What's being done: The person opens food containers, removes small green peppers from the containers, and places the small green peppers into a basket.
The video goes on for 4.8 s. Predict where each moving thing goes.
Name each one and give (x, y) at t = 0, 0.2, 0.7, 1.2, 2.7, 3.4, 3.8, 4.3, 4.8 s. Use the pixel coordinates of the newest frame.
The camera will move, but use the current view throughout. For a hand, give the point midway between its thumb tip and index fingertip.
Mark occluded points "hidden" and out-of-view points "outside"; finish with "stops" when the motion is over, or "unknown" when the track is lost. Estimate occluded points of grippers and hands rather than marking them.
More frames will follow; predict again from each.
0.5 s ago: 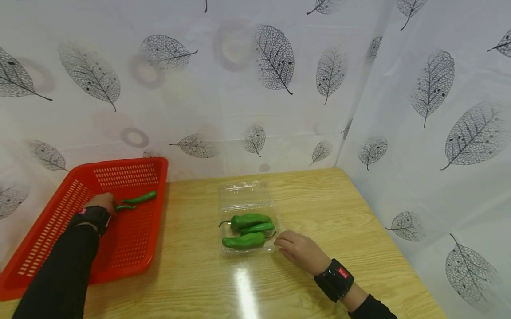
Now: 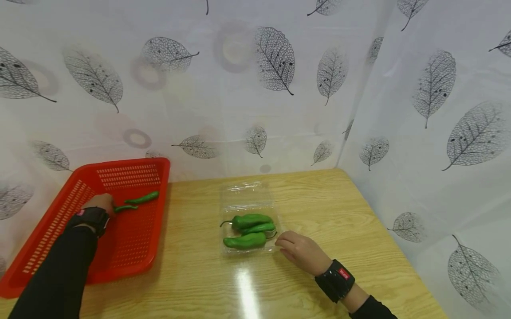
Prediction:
small slim green pepper: (259, 228) (259, 228) (259, 228) (259, 228) (259, 228) (267, 231) (267, 234) (266, 232) (266, 229)

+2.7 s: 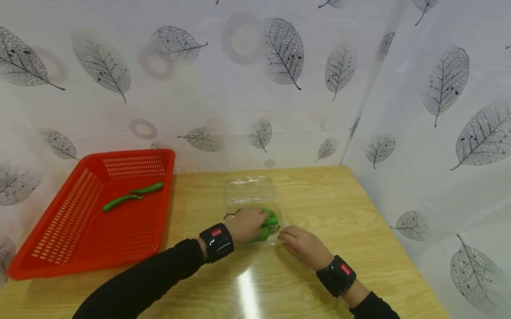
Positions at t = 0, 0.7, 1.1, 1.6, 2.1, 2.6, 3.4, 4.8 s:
small slim green pepper: (271, 221) (271, 225) (272, 228) (271, 226) (271, 224) (272, 224) (275, 223) (158, 159)
left hand: (265, 226) (263, 225) (265, 229) (266, 228) (267, 227) (268, 227) (272, 225) (160, 163)

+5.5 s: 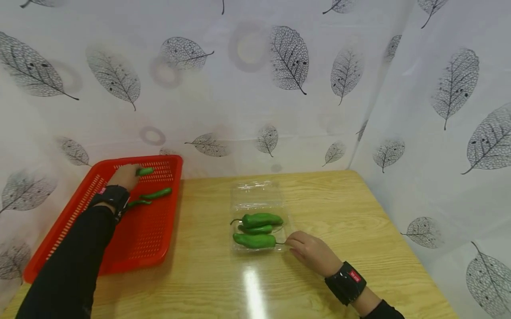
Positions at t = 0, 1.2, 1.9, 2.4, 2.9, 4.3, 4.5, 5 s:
small slim green pepper: (143, 172) (137, 189) (137, 191) (137, 193) stops
left hand: (140, 173) (134, 194) unknown

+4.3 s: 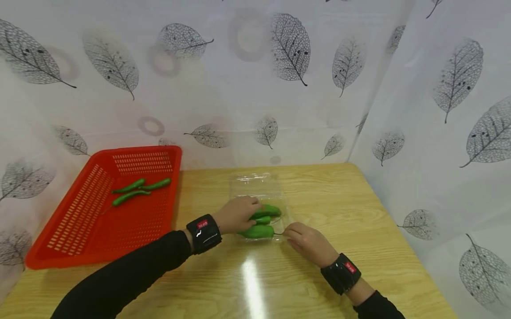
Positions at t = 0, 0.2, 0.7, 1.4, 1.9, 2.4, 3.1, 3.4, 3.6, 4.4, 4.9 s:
left hand: (259, 218) (259, 222) (264, 224) (266, 224) (267, 225) (265, 226) (266, 225) (266, 224) (267, 223) (270, 222) (263, 213)

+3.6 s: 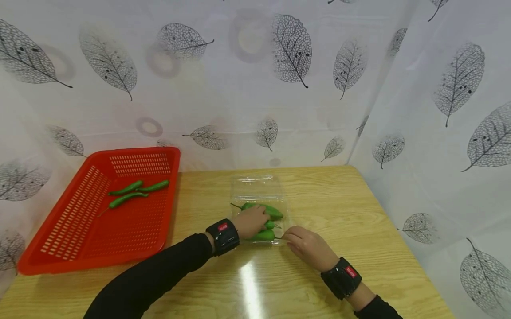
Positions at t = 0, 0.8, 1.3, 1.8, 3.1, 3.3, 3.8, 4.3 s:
slender bent green pepper: (268, 225) (268, 224) (265, 215) (208, 169) (157, 193) (157, 194) (157, 196) (151, 203)
left hand: (267, 226) (270, 225) (263, 216) (213, 170) (156, 194) (156, 196) stops

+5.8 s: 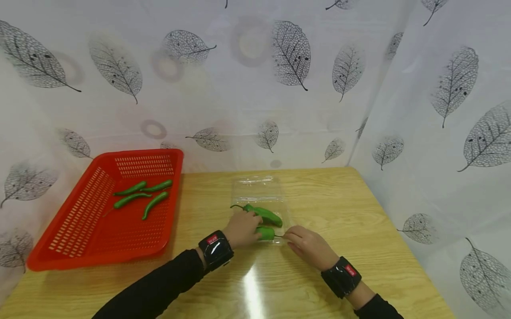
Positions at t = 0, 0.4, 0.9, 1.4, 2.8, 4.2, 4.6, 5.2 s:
large plump green pepper: (264, 234) (265, 232) (266, 230) (264, 222) (161, 182) (137, 202) (136, 204) (133, 206)
left hand: (261, 232) (261, 237) (262, 234) (262, 228) (163, 186) (136, 203) unknown

